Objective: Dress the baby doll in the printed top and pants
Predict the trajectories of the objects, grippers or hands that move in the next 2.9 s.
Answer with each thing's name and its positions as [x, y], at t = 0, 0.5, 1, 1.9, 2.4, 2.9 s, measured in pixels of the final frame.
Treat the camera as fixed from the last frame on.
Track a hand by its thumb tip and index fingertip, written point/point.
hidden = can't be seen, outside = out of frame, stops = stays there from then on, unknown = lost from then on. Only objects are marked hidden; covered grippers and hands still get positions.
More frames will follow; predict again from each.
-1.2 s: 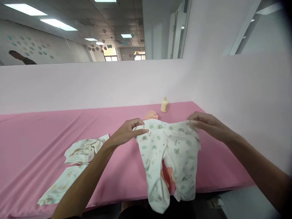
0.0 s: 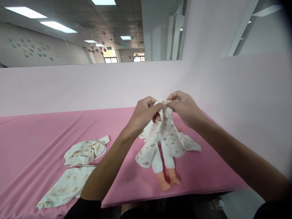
green-printed baby pants: [162, 131] [165, 131] [184, 123] [190, 152] [211, 144] [222, 140]
left hand: [167, 103]/[158, 109] [166, 110]/[160, 99] [183, 138]/[182, 135] [190, 146]/[187, 142] [164, 141]/[164, 137] [158, 141]/[160, 141]
right hand: [168, 105]/[169, 101] [172, 104]/[171, 96] [189, 86]/[191, 80] [192, 159]/[186, 145] unknown

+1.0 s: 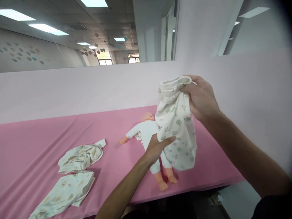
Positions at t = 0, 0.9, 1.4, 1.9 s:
green-printed baby pants: [177, 122] [185, 150] [206, 141] [216, 136]
left hand: [176, 136]/[176, 134] [184, 145]/[182, 141] [160, 141]/[160, 137] [154, 142]/[156, 141]
right hand: [180, 86]/[181, 80] [187, 157]/[181, 144] unknown

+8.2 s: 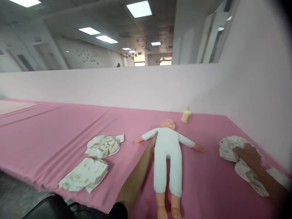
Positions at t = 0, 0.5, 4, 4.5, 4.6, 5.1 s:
green-printed baby top: [235, 150] [239, 155] stops
yellow-printed baby top: [104, 146] [104, 146] [149, 204] [141, 206] outside [128, 194]
right hand: [236, 145]/[242, 143] [212, 160]/[214, 154] [185, 201]/[189, 201] [195, 194]/[213, 211] outside [157, 151]/[166, 152]

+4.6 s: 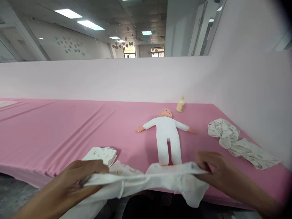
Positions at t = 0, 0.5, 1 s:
yellow-printed baby top: [148, 181] [136, 166] [138, 141]
right hand: [195, 170]/[211, 172] [163, 128]/[169, 129] [154, 121]/[156, 118]

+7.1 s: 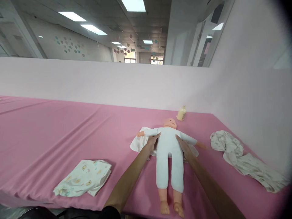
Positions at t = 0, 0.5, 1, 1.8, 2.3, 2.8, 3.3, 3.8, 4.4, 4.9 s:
baby doll with white cloth body: [169, 145] [171, 142] [171, 142] [173, 140] [173, 145] [173, 145] [168, 142] [171, 143] [174, 142] [174, 143]
yellow-printed baby top: [142, 143] [142, 143] [150, 144] [153, 140] [153, 144] [158, 146] [156, 135] [156, 135] [184, 147] [184, 147]
left hand: [161, 133]/[160, 136] [142, 134]/[142, 135] [143, 133]/[140, 134] [154, 124]/[150, 125] [166, 130]/[161, 132] [164, 138]/[161, 137] [189, 143]/[194, 140] [188, 136]/[190, 133] [195, 133]/[191, 129] [195, 133]/[190, 129]

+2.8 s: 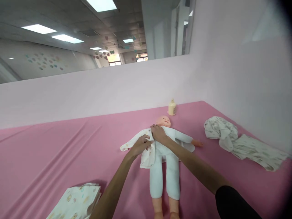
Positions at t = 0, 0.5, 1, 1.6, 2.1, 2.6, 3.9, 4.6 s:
baby doll with white cloth body: [164, 148] [162, 142] [163, 145] [165, 144] [165, 145] [162, 146] [163, 146] [158, 146]
yellow-printed baby top: [148, 152] [148, 138] [148, 138] [179, 144] [178, 145] [177, 146] [179, 145] [180, 142]
left hand: [154, 142]/[151, 141] [183, 139]/[188, 134] [180, 132]/[182, 129] [185, 128]/[181, 125] [185, 129]/[180, 125] [184, 130]/[180, 125] [190, 128]/[185, 128] [185, 131]/[180, 131]

